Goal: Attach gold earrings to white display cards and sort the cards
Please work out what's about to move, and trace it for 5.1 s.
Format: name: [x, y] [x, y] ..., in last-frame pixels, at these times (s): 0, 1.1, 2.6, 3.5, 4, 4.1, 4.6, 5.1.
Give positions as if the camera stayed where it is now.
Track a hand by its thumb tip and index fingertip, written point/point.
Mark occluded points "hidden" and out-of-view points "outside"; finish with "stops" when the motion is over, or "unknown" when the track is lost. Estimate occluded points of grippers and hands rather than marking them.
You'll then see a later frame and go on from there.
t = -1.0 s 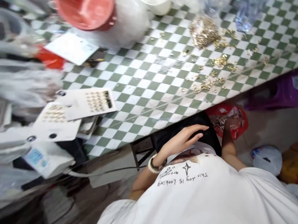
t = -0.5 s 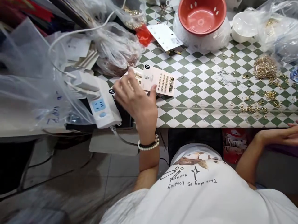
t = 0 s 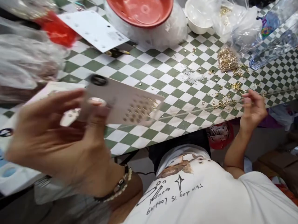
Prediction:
white earring display card: [122, 103] [183, 111] stops
left hand: [116, 103]/[91, 88] [201, 105]/[219, 105] [219, 99]/[226, 95] [221, 104]/[230, 99] [222, 90]/[234, 85] [226, 83]/[231, 81] [235, 82]/[233, 85] [230, 85]/[236, 83]
right hand: [248, 98]/[248, 90] [240, 105]/[239, 100] [229, 96]/[226, 94] [244, 93]/[237, 93] [237, 93]/[239, 90] [240, 93]/[238, 94] [242, 95]/[240, 91] [247, 93]/[245, 91]

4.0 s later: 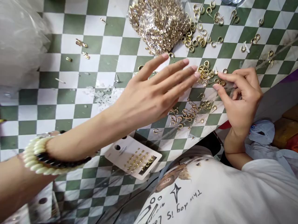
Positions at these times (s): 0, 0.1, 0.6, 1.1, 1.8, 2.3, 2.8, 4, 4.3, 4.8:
gold hoop earring: [138, 75] [138, 75] [138, 75] [138, 75] [138, 75] [136, 71] [135, 68] [156, 128] [161, 138] [178, 130]
left hand: [180, 96]/[200, 76] [181, 82]/[196, 67] [199, 70]/[201, 73] [191, 82]/[204, 68] [102, 86]/[126, 73] [147, 73]/[144, 60] [127, 64]/[139, 66] [152, 154]/[155, 142] [157, 151]/[165, 145] [169, 153]/[170, 147]
right hand: [216, 83]/[218, 76] [221, 82]/[219, 82] [226, 83]/[220, 78] [233, 80]/[228, 77] [234, 79]/[229, 77] [236, 77]/[232, 72] [238, 83]/[233, 75] [156, 129]/[163, 123] [156, 136]/[160, 135] [171, 126]/[173, 115]

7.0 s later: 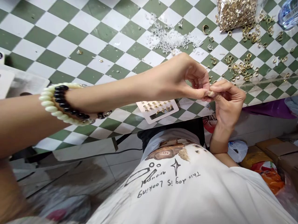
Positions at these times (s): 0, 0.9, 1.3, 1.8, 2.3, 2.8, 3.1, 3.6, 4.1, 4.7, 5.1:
gold hoop earring: [210, 93] [214, 87] [214, 88] [212, 87] [209, 88] [201, 91] [186, 107] [177, 115] [167, 118] hidden hidden
left hand: [208, 95]/[204, 99] [219, 92]/[212, 96] [214, 90]/[209, 95] [213, 91]/[208, 94] [208, 91]/[207, 93] [191, 92]/[204, 84] [182, 105]/[196, 99] [170, 116]/[183, 110] [166, 117]/[174, 110] [176, 103]/[187, 89] [188, 103]/[202, 91]
right hand: [207, 93]/[211, 90] [214, 86]/[212, 88] [214, 86]/[214, 87] [211, 87]/[212, 87] [208, 89]/[210, 88] [202, 92]/[205, 88] [190, 107]/[189, 105] [181, 114]/[190, 119] [173, 118]/[188, 126] [223, 62]/[224, 62] [241, 77]/[241, 74]

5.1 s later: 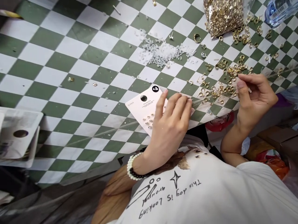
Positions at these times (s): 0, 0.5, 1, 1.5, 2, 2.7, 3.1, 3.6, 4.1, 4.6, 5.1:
gold hoop earring: hidden hidden hidden hidden hidden hidden hidden [219, 64] [196, 100] [191, 102] [190, 103]
left hand: [189, 112]/[202, 99] [200, 108]/[218, 94] [201, 105]/[211, 96] [216, 124]/[219, 94] [213, 115]/[213, 84] [202, 106]/[204, 79] [170, 89]/[178, 82] [159, 92]/[169, 84] [193, 102]/[194, 103] [190, 102]/[191, 106] [184, 104]/[189, 108]
right hand: [239, 80]/[238, 78] [248, 85]/[246, 81] [240, 93]/[241, 89] [247, 92]/[245, 80] [255, 86]/[252, 71] [241, 81]/[234, 61] [221, 65]/[219, 61] [216, 68]/[217, 66] [193, 100]/[195, 95] [187, 103]/[195, 102] [187, 103]/[192, 101]

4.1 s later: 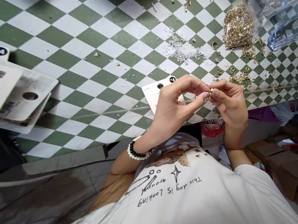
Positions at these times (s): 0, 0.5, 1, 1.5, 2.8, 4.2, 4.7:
gold hoop earring: [210, 93] [206, 93] [203, 96] [203, 95] hidden hidden hidden
left hand: [207, 94]/[209, 95] [205, 94]/[206, 97] [197, 97]/[201, 100] [203, 96]/[204, 100] [153, 86]/[167, 87] [186, 59]/[184, 63] [186, 59]/[185, 63]
right hand: [210, 91]/[209, 90] [206, 92]/[208, 96] [202, 95]/[205, 94] [202, 94]/[204, 94] [240, 68]/[236, 64] [186, 60]/[184, 51] [185, 59]/[183, 55]

